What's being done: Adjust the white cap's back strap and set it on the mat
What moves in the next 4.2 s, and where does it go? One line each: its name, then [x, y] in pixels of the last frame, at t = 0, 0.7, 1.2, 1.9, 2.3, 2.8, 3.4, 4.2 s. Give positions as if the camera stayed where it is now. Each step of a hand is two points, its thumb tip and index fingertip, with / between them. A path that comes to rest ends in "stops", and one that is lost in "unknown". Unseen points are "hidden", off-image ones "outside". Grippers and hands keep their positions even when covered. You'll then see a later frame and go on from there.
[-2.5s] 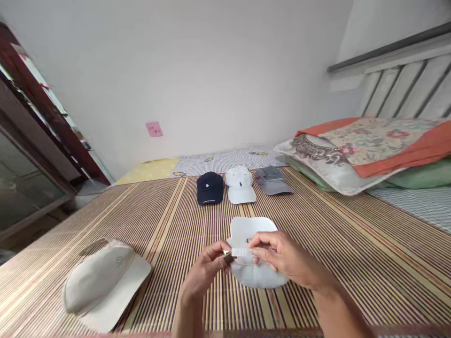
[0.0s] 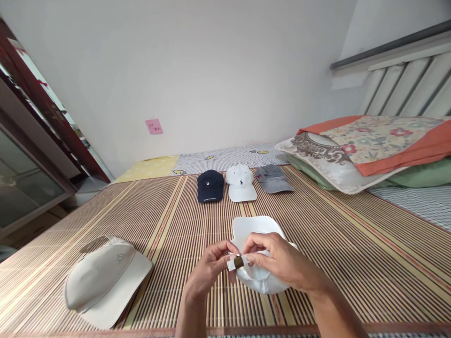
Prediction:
left hand: [237, 253]/[239, 260] [238, 251]/[239, 257] [238, 250]/[240, 258] [222, 238]/[233, 247] [236, 254]/[233, 257] [235, 248]/[231, 254] [236, 249]/[232, 254] [236, 248]/[236, 252]
right hand: [246, 258]/[243, 262] [266, 257]/[268, 258] [263, 260]/[270, 266] [262, 255]/[268, 262] [262, 253]/[270, 261] [270, 246]/[279, 256] [268, 254]/[274, 259] [270, 252]/[275, 257]

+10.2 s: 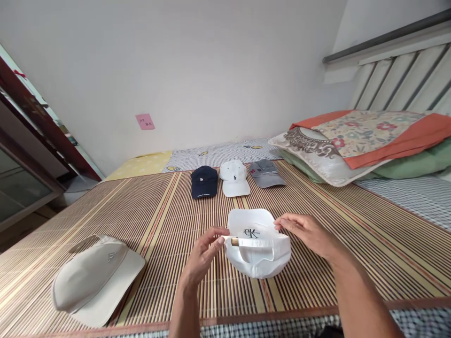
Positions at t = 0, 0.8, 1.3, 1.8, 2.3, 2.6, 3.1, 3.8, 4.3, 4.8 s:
white cap with CK logo: [256, 246] [260, 273] [256, 276] [247, 261] [249, 253] [250, 255] [256, 256] [261, 253] [256, 251] [257, 252]
left hand: [224, 236]/[231, 237] [225, 250]/[224, 264] [205, 253]/[207, 264] [203, 231]/[209, 229] [207, 231]/[221, 229] [203, 226]/[224, 223] [215, 232]/[242, 229] [221, 228]/[238, 223] [217, 228]/[232, 221] [214, 229]/[230, 222]
right hand: [277, 220]/[274, 230] [280, 259]/[282, 262] [313, 260]/[290, 267] [273, 231]/[258, 238] [264, 207]/[238, 223] [267, 218]/[244, 234] [270, 213]/[247, 225] [277, 211]/[256, 209] [270, 217]/[247, 221] [272, 215]/[247, 220]

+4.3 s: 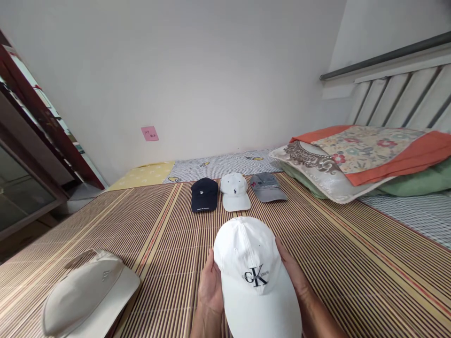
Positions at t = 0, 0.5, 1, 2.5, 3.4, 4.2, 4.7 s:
white cap with CK logo: [255, 275] [256, 276] [257, 280] [268, 273] [246, 258] [251, 250] [257, 238]
left hand: [216, 248]/[231, 241] [213, 248]/[229, 242] [208, 249]/[230, 241] [231, 253]/[242, 248] [215, 249]/[222, 239] [219, 246]/[227, 245] [245, 258]/[247, 259]
right hand: [270, 237]/[246, 240] [273, 236]/[247, 239] [278, 238]/[254, 237] [282, 233]/[262, 231] [270, 241]/[263, 237] [275, 236]/[269, 234] [280, 233]/[276, 230]

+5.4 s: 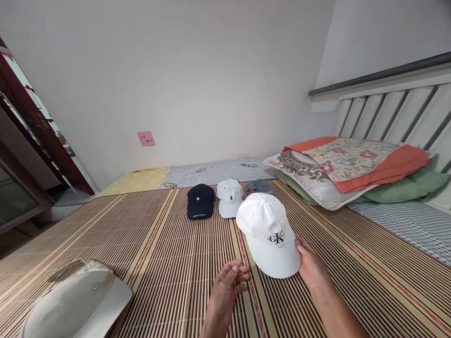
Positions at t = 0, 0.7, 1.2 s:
white cap with CK logo: [268, 233] [278, 233] [283, 238]
right hand: [293, 237]/[291, 234] [304, 240]/[302, 236] [311, 240]/[310, 233]

